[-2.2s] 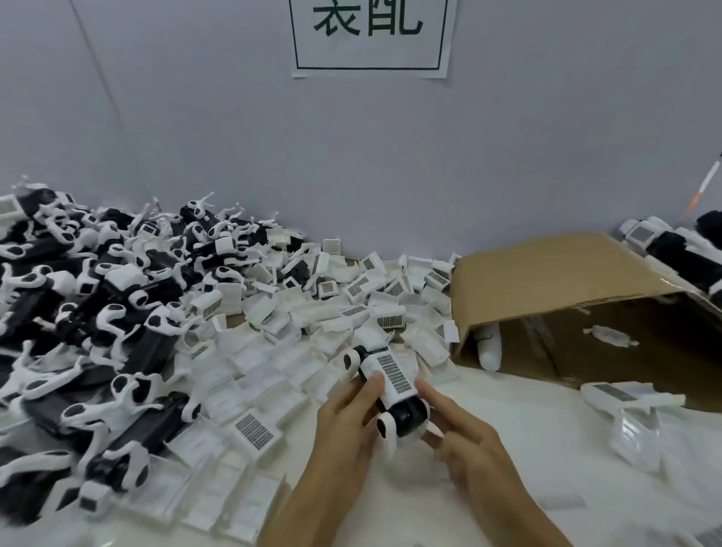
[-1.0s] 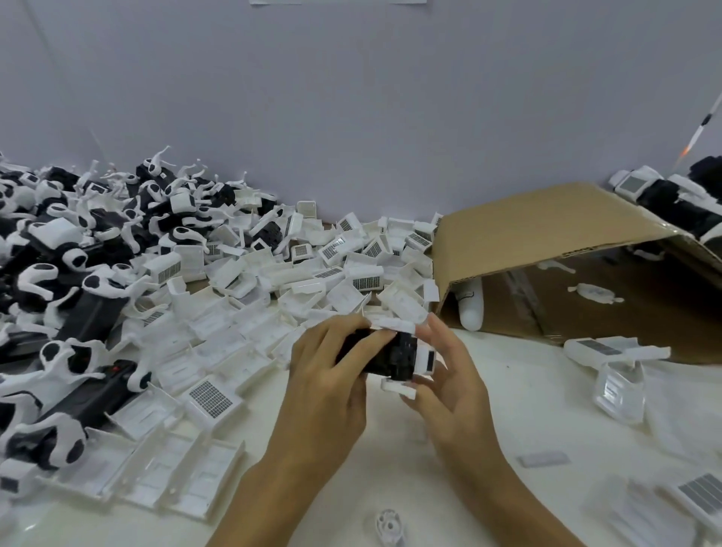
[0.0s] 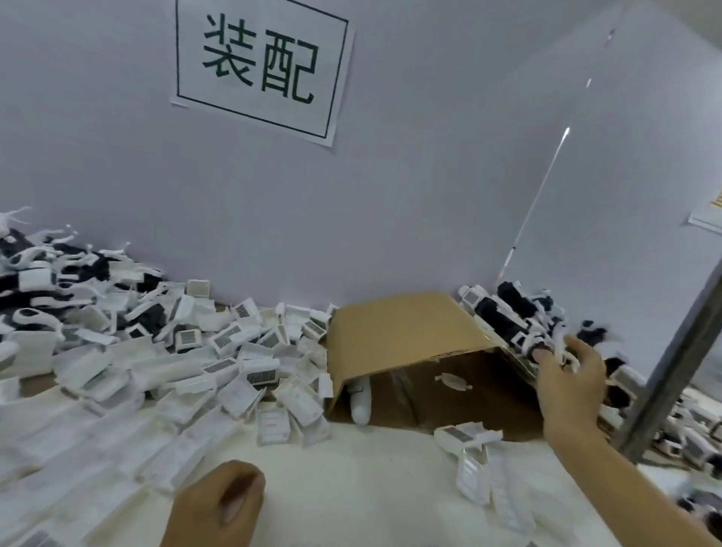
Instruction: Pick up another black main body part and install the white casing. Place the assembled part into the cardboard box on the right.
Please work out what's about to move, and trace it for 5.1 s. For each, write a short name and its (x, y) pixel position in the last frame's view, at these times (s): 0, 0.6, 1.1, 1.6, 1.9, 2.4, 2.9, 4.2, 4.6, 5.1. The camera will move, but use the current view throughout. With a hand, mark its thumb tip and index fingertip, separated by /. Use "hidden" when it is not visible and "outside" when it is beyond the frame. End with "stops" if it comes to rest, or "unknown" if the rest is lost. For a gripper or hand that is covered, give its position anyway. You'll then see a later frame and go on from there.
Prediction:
black robot dog body with white legs: hidden outside outside (266, 435) (270, 441) (261, 447) (254, 450) (193, 451) (220, 453) (241, 462)
white casing with grid pattern: (299, 400) (299, 400) (299, 400) (299, 400) (299, 400) (299, 400) (299, 400) (299, 439) (280, 452) (269, 453)
left hand: (258, 494)/(265, 497) (21, 352)/(16, 325) outside (263, 445)/(216, 400) (248, 444)/(191, 443) (273, 437)/(270, 439) (250, 483)/(255, 411) (169, 441)/(196, 424) (209, 427)/(219, 420) (239, 432)/(250, 421)
right hand: (540, 348)/(563, 335) (293, 454)/(285, 451) (282, 452)/(277, 450) (244, 500)/(286, 428) (245, 491)/(286, 434) (241, 482)/(266, 456) (238, 496)/(282, 412) (288, 447)/(305, 409) (271, 450)/(284, 426) (259, 454)/(258, 440)

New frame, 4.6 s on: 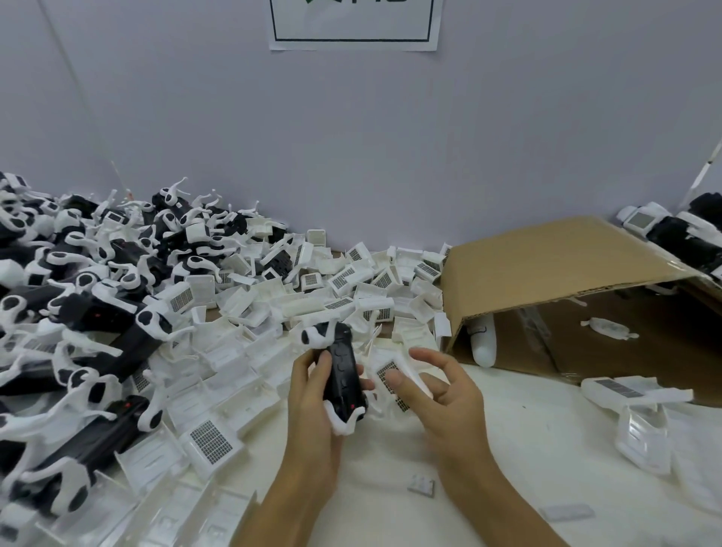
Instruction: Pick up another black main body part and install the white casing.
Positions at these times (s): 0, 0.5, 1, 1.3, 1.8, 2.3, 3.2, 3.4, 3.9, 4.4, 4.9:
black robot dog body with white legs: (342, 374) (360, 383) (343, 363) (335, 369) (338, 360) (331, 374) (340, 372) (342, 371) (343, 371) (310, 353) (334, 358)
white casing with grid pattern: (398, 381) (388, 381) (400, 361) (390, 363) (414, 366) (396, 369) (392, 383) (392, 383) (392, 383) (387, 381) (378, 374)
left hand: (331, 351)/(339, 347) (357, 358)/(367, 349) (333, 364)/(349, 341) (369, 368)/(354, 349) (333, 350)/(295, 313) (352, 350)/(331, 346) (329, 358)/(370, 353) (331, 358)/(373, 349) (330, 360)/(370, 353) (305, 338)/(277, 345) (344, 362)/(320, 335)
right hand: (389, 376)/(401, 357) (377, 379)/(376, 367) (380, 389)/(401, 349) (386, 390)/(394, 343) (403, 379)/(431, 331) (393, 378)/(378, 365) (335, 430)/(342, 409) (337, 430)/(347, 413) (337, 431)/(346, 415) (396, 391)/(401, 382) (396, 394)/(397, 380)

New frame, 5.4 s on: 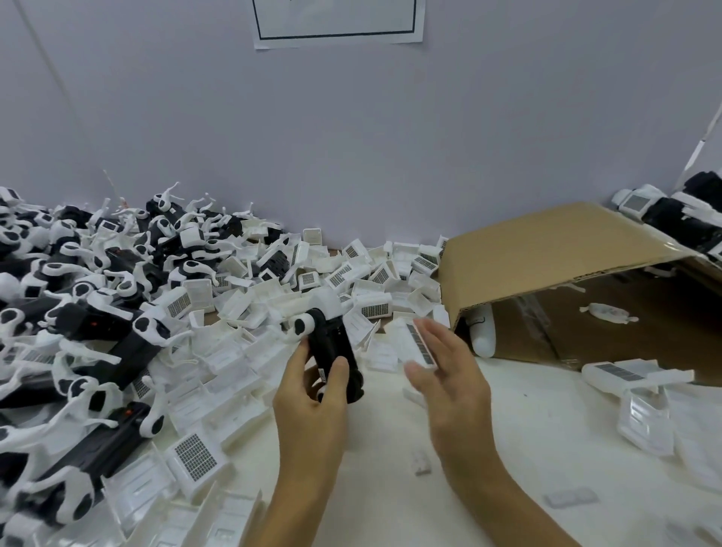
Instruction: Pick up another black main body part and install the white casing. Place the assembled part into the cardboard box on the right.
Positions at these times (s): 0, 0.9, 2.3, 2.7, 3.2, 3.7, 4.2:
black robot dog body with white legs: (334, 352) (375, 367) (396, 377) (651, 309) hidden hidden hidden
white casing with grid pattern: (413, 344) (377, 368) (397, 378) (652, 301) hidden hidden hidden
black robot dog body with white legs: (92, 321) (92, 321) (92, 321) (92, 321) (92, 321) (92, 321) (135, 295)
left hand: (339, 357)/(326, 327) (387, 364)/(378, 338) (375, 358)/(383, 364) (417, 404)/(418, 397) (407, 403)/(413, 407) (312, 318)/(316, 305) (161, 291)/(143, 285)
right hand: (403, 368)/(417, 325) (386, 363)/(385, 336) (399, 369)/(411, 351) (645, 300)/(661, 312) (591, 309)/(584, 321) (427, 378)/(426, 406) (428, 376)/(423, 400)

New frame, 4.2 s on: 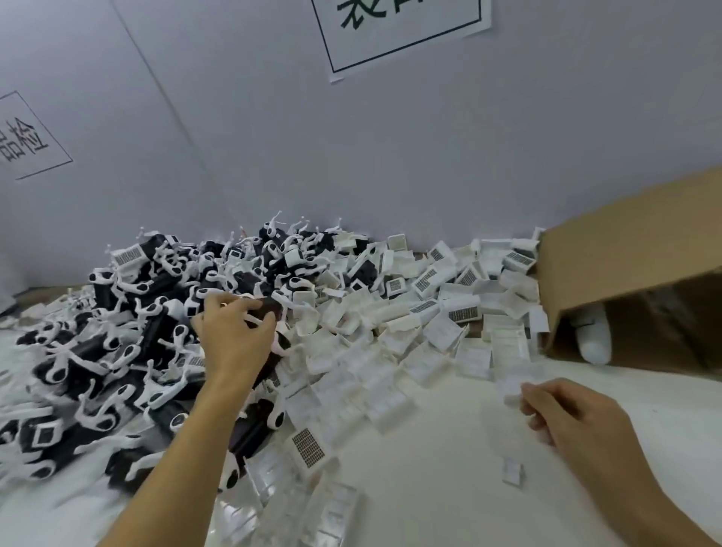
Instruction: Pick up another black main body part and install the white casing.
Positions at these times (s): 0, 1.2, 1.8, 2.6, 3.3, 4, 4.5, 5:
black robot dog body with white legs: (255, 312) (466, 389) (495, 400) (479, 387) (457, 390) (453, 389) (449, 384) (411, 385)
left hand: (273, 308)/(260, 304) (474, 383)/(480, 379) (479, 406)/(478, 356) (501, 401)/(462, 383) (437, 373)/(445, 354) (436, 373)/(442, 355) (434, 376)/(465, 370) (420, 370)/(403, 354)
right hand: (523, 385)/(519, 411) (473, 440)/(491, 387) (499, 442)/(507, 351) (613, 381)/(514, 382) (461, 450)/(470, 431) (462, 449)/(470, 424) (479, 415)/(479, 399) (564, 375)/(543, 367)

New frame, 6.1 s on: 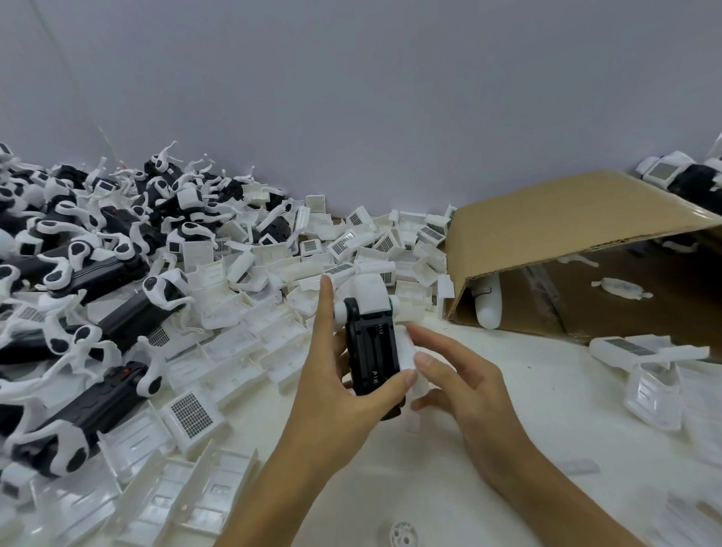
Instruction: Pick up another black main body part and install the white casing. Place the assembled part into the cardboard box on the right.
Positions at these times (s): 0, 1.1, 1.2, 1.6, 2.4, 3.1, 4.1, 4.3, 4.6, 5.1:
black robot dog body with white legs: (373, 352) (378, 345) (381, 347) (383, 345) (404, 362) (520, 353) hidden hidden hidden hidden
white casing with grid pattern: (405, 351) (405, 343) (401, 345) (390, 351) (405, 366) (518, 348) hidden hidden hidden hidden
black robot dog body with white legs: (133, 317) (133, 317) (133, 317) (133, 317) (133, 317) (133, 317) (133, 317) (133, 317) (132, 308) (244, 257)
black robot dog body with white legs: (92, 407) (92, 407) (92, 407) (92, 407) (92, 407) (92, 407) (92, 407) (92, 407) (92, 407) (131, 349)
left hand: (414, 376)/(332, 272) (371, 340)/(348, 286) (373, 342)/(353, 287) (406, 352)/(376, 305) (413, 364)/(395, 308) (375, 336)/(407, 347) (397, 350)/(409, 364) (307, 289)/(311, 283) (177, 301)/(144, 291) (284, 261)/(249, 235)
right hand: (414, 355)/(407, 325) (398, 374)/(400, 346) (403, 370)/(399, 352) (386, 379)/(395, 345) (421, 349)/(398, 349) (529, 363)/(555, 370) (435, 339)/(428, 352) (426, 337)/(421, 346) (423, 334)/(417, 341) (416, 330)/(408, 342)

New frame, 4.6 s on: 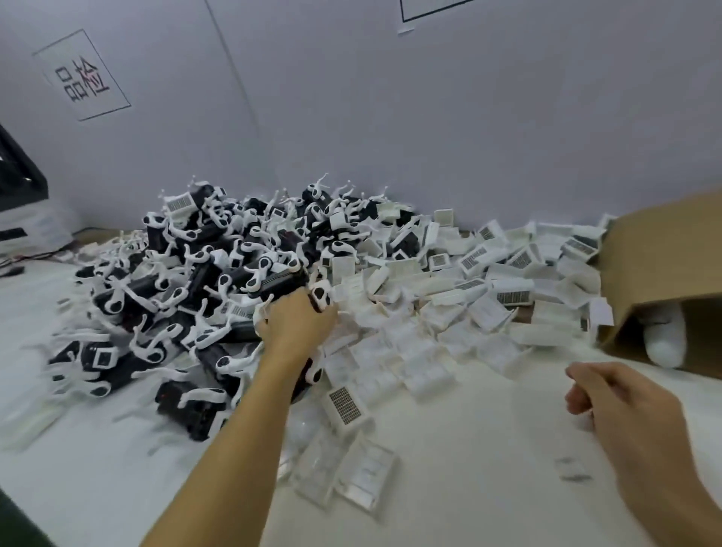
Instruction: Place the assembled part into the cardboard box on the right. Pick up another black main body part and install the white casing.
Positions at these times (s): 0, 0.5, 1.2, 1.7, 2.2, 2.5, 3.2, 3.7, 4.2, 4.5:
black robot dog body with white legs: (302, 312) (395, 278) (523, 332) (542, 322) (536, 326) (551, 341) (535, 353) (544, 364) (531, 350) (508, 323)
black robot dog body with white legs: (300, 381) (331, 351) (460, 403) stops
left hand: (332, 308)/(309, 298) (428, 283)/(395, 257) (563, 300)/(537, 304) (550, 332)/(536, 331) (558, 319)/(567, 321) (578, 335)/(575, 330) (514, 355)/(529, 314) (515, 371)/(535, 341) (555, 367)/(530, 330) (469, 307)/(524, 305)
right hand: (572, 363)/(564, 370) (565, 359)/(554, 371) (558, 376)/(520, 373) (523, 376)/(563, 309) (517, 389)/(574, 324) (512, 406)/(548, 342) (512, 400)/(577, 316) (543, 371)/(545, 356) (694, 340)/(567, 362) (649, 361)/(582, 328)

